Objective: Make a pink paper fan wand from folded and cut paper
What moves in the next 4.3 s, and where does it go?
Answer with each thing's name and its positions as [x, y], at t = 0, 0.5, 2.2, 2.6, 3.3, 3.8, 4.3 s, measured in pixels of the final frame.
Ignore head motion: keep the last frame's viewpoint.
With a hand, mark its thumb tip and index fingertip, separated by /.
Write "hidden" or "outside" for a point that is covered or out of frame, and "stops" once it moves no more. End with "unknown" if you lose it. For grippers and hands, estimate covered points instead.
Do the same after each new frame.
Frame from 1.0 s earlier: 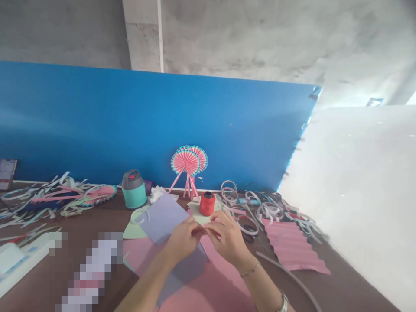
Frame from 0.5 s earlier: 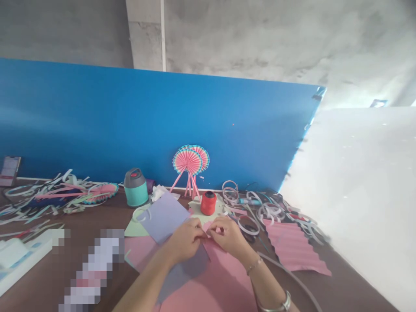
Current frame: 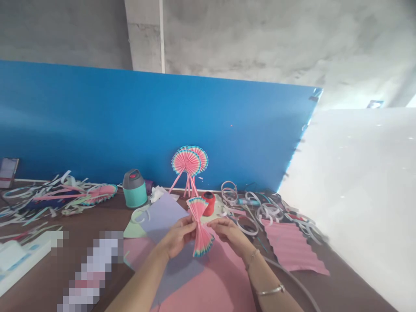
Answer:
pleated pink paper fan with blue edge: [200, 226] [199, 226] [199, 222] [201, 224] [197, 221] [198, 219] [189, 213]
left hand: [200, 223]/[202, 225] [201, 222]/[200, 227] [200, 223]/[195, 222] [201, 223]/[196, 225] [197, 219]/[196, 224] [199, 221]/[198, 219] [186, 216]/[188, 212]
right hand: [211, 226]/[209, 228] [201, 232]/[203, 233] [207, 221]/[209, 229] [205, 226]/[203, 232] [208, 223]/[205, 230] [210, 221]/[207, 226] [210, 226]/[207, 230]

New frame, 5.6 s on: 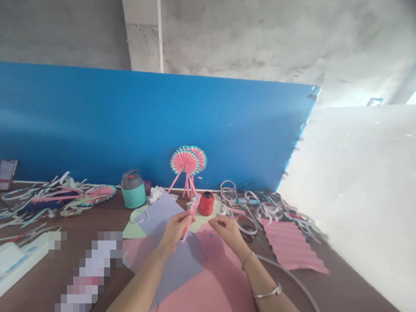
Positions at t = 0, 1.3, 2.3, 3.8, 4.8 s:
pleated pink paper fan with blue edge: [190, 218] [211, 231] [197, 220] [195, 217] [206, 235]
left hand: [194, 215]/[194, 221] [203, 232]/[208, 223] [185, 221]/[192, 224] [186, 221]/[191, 222] [193, 234]/[207, 220]

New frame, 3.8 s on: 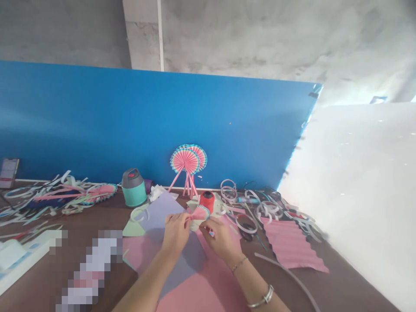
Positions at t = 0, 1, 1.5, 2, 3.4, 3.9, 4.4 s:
pleated pink paper fan with blue edge: [195, 216] [206, 234] [211, 234] [193, 213] [199, 222] [198, 226] [206, 237]
left hand: [186, 220]/[191, 220] [192, 232]/[207, 219] [206, 237]/[206, 223] [187, 218]/[187, 212] [183, 221]/[194, 215] [185, 228]/[195, 218] [192, 232]/[204, 227]
right hand: [204, 228]/[200, 232] [208, 220]/[206, 226] [213, 228]/[214, 231] [205, 228]/[201, 234] [209, 222]/[207, 226] [204, 223]/[203, 232] [208, 221]/[208, 228]

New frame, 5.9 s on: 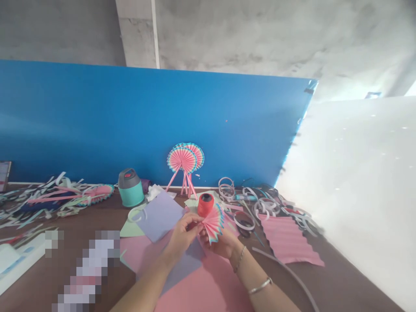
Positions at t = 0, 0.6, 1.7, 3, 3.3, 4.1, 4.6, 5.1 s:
pleated pink paper fan with blue edge: [209, 224] [208, 237] [205, 258] [200, 247] [202, 243] [203, 232] [203, 230] [201, 229]
left hand: [204, 224]/[206, 223] [197, 229]/[205, 231] [195, 231]/[206, 225] [195, 235]/[197, 237] [197, 232]/[199, 233] [198, 223]/[194, 228] [197, 219]/[194, 225] [194, 216]/[188, 222]
right hand: [202, 225]/[204, 231] [203, 223]/[205, 227] [197, 241]/[199, 241] [204, 236]/[202, 234] [203, 230]/[200, 232] [207, 225]/[205, 227] stops

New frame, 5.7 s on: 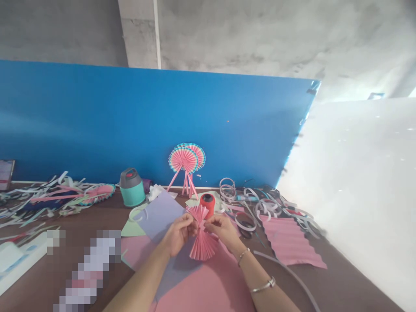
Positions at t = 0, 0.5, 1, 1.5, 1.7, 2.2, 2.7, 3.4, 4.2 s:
pleated pink paper fan with blue edge: [202, 233] [200, 240] [199, 238] [197, 241] [196, 241] [203, 248] [200, 241] [200, 241] [201, 250]
left hand: [195, 221]/[191, 224] [191, 236]/[195, 239] [190, 235]/[193, 237] [200, 230]/[190, 237] [199, 231]/[191, 236] [202, 237]/[198, 240] [192, 237]/[191, 236] [201, 229]/[195, 235] [206, 239]/[198, 240]
right hand: [205, 224]/[207, 227] [201, 229]/[205, 239] [206, 228]/[208, 235] [200, 232]/[202, 240] [199, 234]/[203, 243] [199, 227]/[202, 236] [204, 231]/[211, 236] [200, 232]/[201, 240] [201, 227]/[203, 238]

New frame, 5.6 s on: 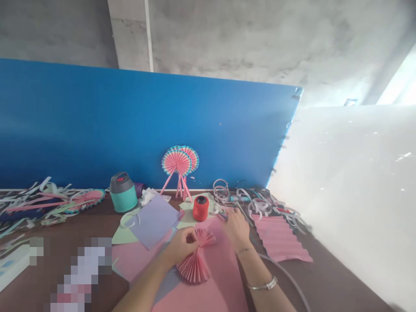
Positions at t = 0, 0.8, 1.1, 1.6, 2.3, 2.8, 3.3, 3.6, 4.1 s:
pleated pink paper fan with blue edge: [197, 254] [193, 244] [193, 246] stops
black-handled scissors: [224, 217] [230, 219] [240, 211] [222, 216] [218, 233] [216, 245] [215, 239] [214, 239] [207, 239]
left hand: [196, 244]/[194, 243] [196, 232]/[193, 227] [189, 239]/[195, 231] [193, 241]/[196, 242] [190, 238]/[194, 241] [185, 240]/[193, 235] [191, 230]/[193, 238] stops
right hand: [224, 218]/[224, 216] [238, 227]/[236, 224] [240, 223]/[238, 218] [221, 220]/[217, 212] [224, 243]/[213, 234] [233, 251]/[216, 248] [227, 246]/[212, 241] [226, 247]/[213, 242] [216, 247]/[205, 241]

